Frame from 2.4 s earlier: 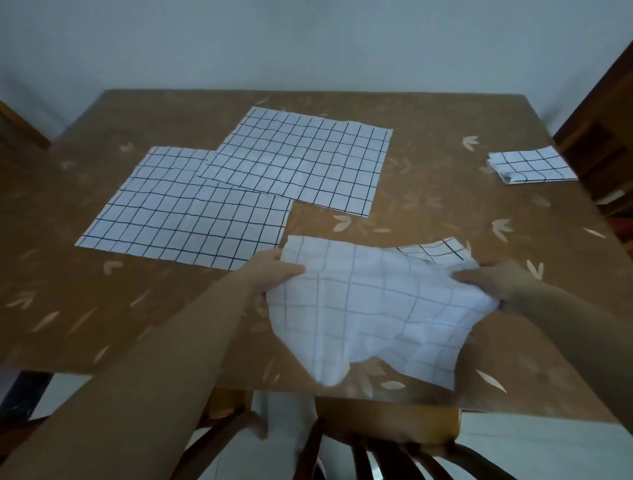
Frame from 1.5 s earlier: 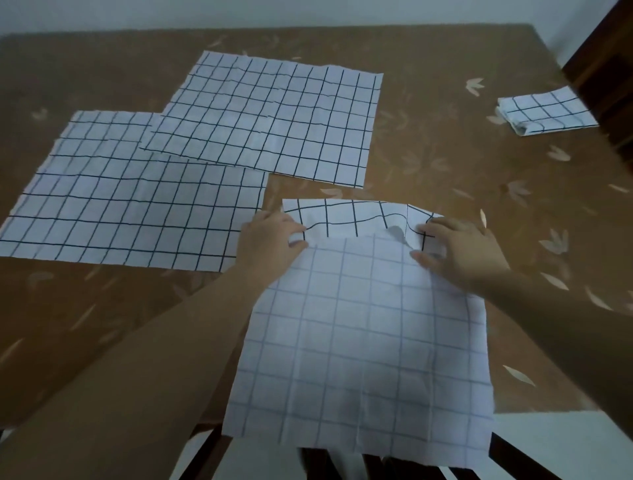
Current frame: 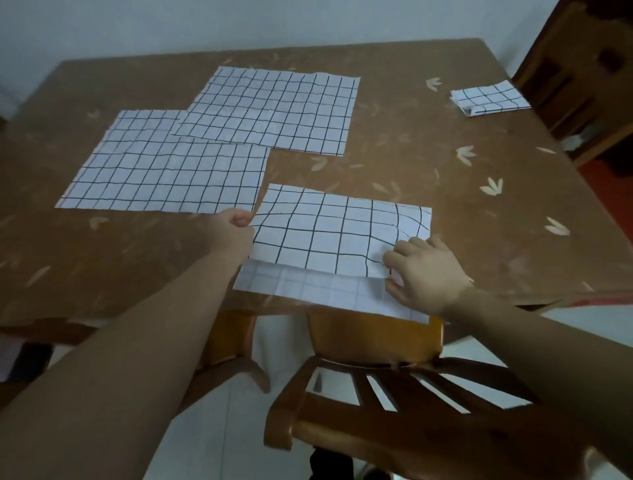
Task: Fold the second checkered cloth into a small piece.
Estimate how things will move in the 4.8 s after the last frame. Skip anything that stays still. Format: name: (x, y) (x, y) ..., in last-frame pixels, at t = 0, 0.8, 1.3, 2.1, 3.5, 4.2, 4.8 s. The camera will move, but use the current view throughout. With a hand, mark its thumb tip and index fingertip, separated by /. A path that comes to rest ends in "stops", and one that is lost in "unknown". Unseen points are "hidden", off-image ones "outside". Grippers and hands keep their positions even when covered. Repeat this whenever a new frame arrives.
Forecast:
white checkered cloth: (336, 247) (340, 250) (341, 252) (335, 239) (358, 214) (358, 140) (352, 225)
left hand: (248, 229)/(251, 211) (250, 252)/(255, 237) (249, 259)/(254, 243) (360, 291)/(354, 257) (313, 179)/(293, 168) (286, 156)/(296, 148) (346, 246)/(348, 226)
right hand: (396, 285)/(400, 276) (404, 305)/(406, 296) (401, 314)/(408, 307) (388, 264)/(392, 259) (413, 187)/(417, 171) (431, 164)/(428, 155) (366, 250)/(366, 245)

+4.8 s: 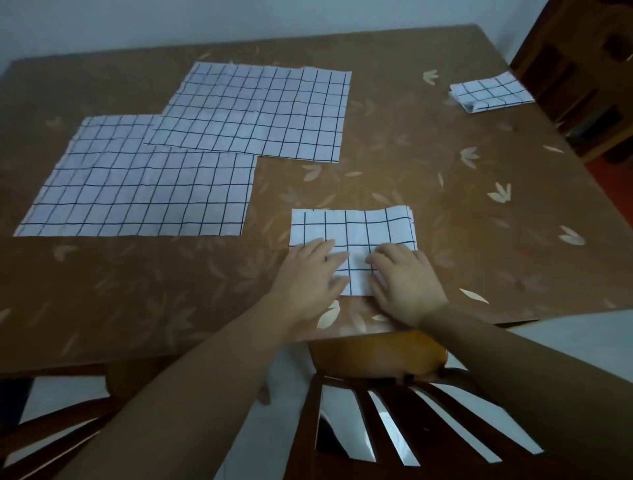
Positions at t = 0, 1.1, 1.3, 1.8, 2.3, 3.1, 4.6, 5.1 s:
white checkered cloth: (354, 247) (361, 249) (358, 253) (396, 218) (364, 239) (352, 247) (352, 270) (349, 270)
left hand: (349, 272)/(349, 247) (359, 269)/(356, 233) (374, 282)/(363, 233) (355, 228)/(358, 227) (327, 221)/(329, 223) (311, 232)/(300, 210) (327, 265)/(327, 260) (311, 268)/(311, 243)
right hand: (372, 277)/(370, 268) (407, 235)/(412, 239) (408, 234)/(426, 216) (446, 170)/(437, 187) (395, 227)/(388, 227) (394, 227)/(398, 212) (348, 262)/(360, 232) (344, 268)/(352, 261)

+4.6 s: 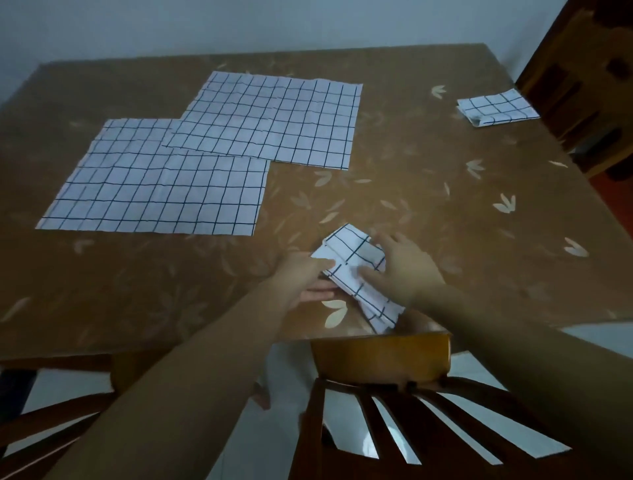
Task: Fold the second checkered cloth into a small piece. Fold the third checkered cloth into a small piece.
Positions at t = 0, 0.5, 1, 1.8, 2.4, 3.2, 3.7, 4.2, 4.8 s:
white checkered cloth: (360, 272) (359, 275) (356, 275) (355, 290) (356, 292) (390, 265) (393, 245) stops
left hand: (336, 266)/(336, 261) (320, 269)/(321, 245) (326, 268)/(325, 236) (320, 258)/(330, 236) (339, 279)/(345, 244) (321, 228)/(314, 203) (244, 246)/(241, 230) (128, 237)/(132, 216) (103, 217)/(99, 197)
right hand: (357, 264)/(369, 237) (352, 271)/(360, 264) (345, 276)/(358, 290) (369, 268)/(362, 254) (356, 283)/(357, 251) (407, 237)/(415, 247) (304, 239)/(304, 228) (203, 230)/(218, 219) (169, 216)/(192, 186)

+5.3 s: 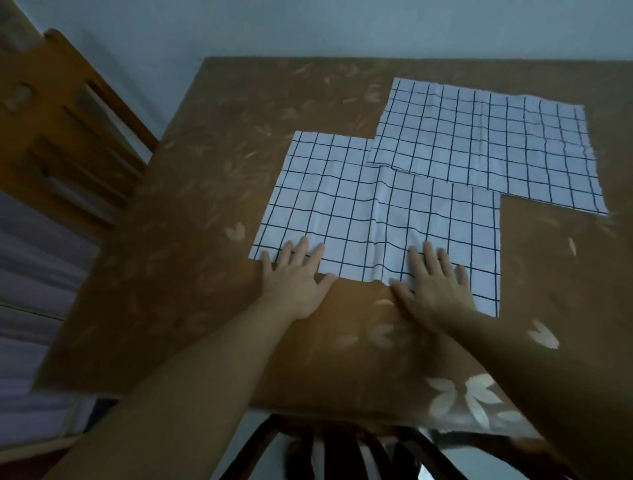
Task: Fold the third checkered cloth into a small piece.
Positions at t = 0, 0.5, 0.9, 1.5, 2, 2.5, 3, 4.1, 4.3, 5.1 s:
white checkered cloth: (381, 218) (353, 238) (340, 260) (332, 261) (338, 260) (355, 268) (359, 275) (358, 274) (365, 263) (376, 251)
left hand: (335, 270)/(321, 238) (294, 304)/(280, 268) (315, 317)/(326, 282) (271, 315)/(295, 307) (268, 281)/(281, 266) (312, 261)/(311, 233) (331, 268)/(320, 232) (311, 255)/(313, 252) (352, 258)/(339, 232) (312, 216)/(305, 212)
right hand: (392, 277)/(413, 242) (385, 303)/(383, 290) (364, 333)/(365, 337) (340, 307)/(349, 267) (353, 274)/(356, 248) (393, 260)/(393, 229) (397, 265)/(403, 232) (423, 251)/(420, 255) (420, 234)/(417, 236) (420, 195)/(426, 202)

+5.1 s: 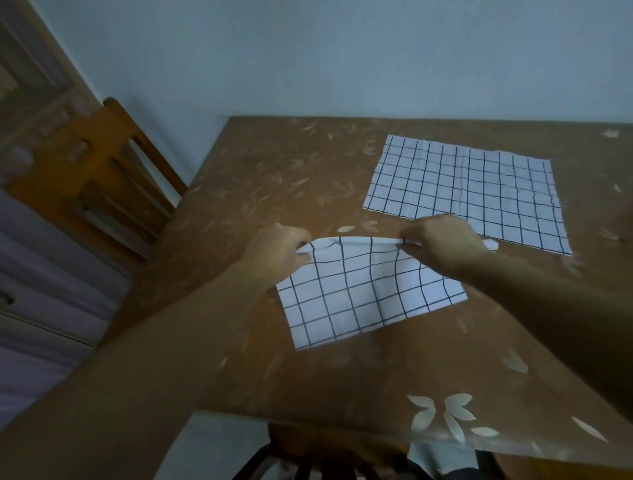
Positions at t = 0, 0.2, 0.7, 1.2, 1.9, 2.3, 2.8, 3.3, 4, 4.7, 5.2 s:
white checkered cloth: (366, 282) (360, 268) (337, 265) (343, 251) (344, 233) (352, 237) (369, 252) (368, 306) (366, 288) (362, 272) (349, 266)
left hand: (313, 252)/(307, 249) (316, 235)/(309, 243) (313, 210)/(311, 214) (272, 236)/(248, 240) (276, 181)/(276, 176) (294, 197)/(300, 199) (311, 205)/(308, 206) (314, 248)/(290, 228) (305, 248)/(269, 211) (297, 243)/(308, 231) (290, 226)/(292, 233)
right hand: (398, 237)/(404, 243) (389, 237)/(393, 216) (361, 244)/(368, 231) (375, 201)/(411, 214) (389, 186)/(389, 191) (410, 180)/(399, 188) (426, 183)/(414, 193) (411, 242)/(415, 243) (435, 229)/(440, 215) (434, 222)/(436, 219) (432, 232)/(430, 237)

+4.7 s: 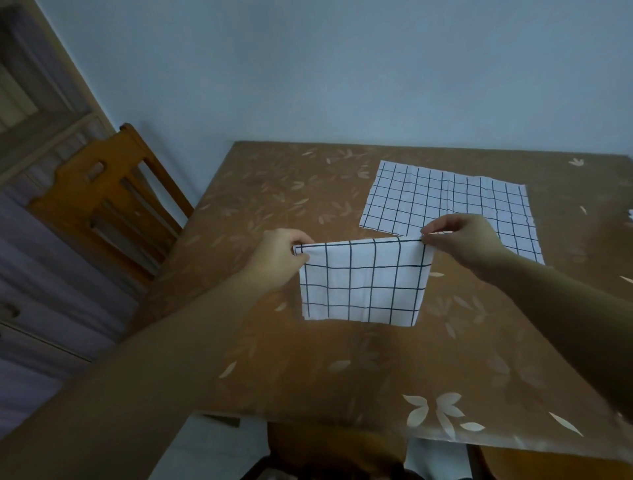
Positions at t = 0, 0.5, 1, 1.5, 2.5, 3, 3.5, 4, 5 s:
white checkered cloth: (362, 280) (350, 274) (378, 286) (385, 282) (360, 274) (382, 269) (363, 282) (369, 274) (369, 266)
left hand: (305, 255)/(314, 245) (299, 240)/(300, 246) (377, 247)/(358, 256) (371, 230)/(374, 225) (350, 226)/(355, 223) (355, 228)/(341, 232) (332, 251)/(336, 250) (328, 265)/(334, 257) (328, 247)/(329, 247)
right hand: (422, 237)/(424, 234) (421, 246)/(420, 250) (384, 216)/(384, 220) (396, 243)/(393, 236) (399, 240)/(416, 256) (439, 187)/(404, 214) (395, 255)/(394, 257) (403, 270)/(390, 261) (419, 238)/(395, 250)

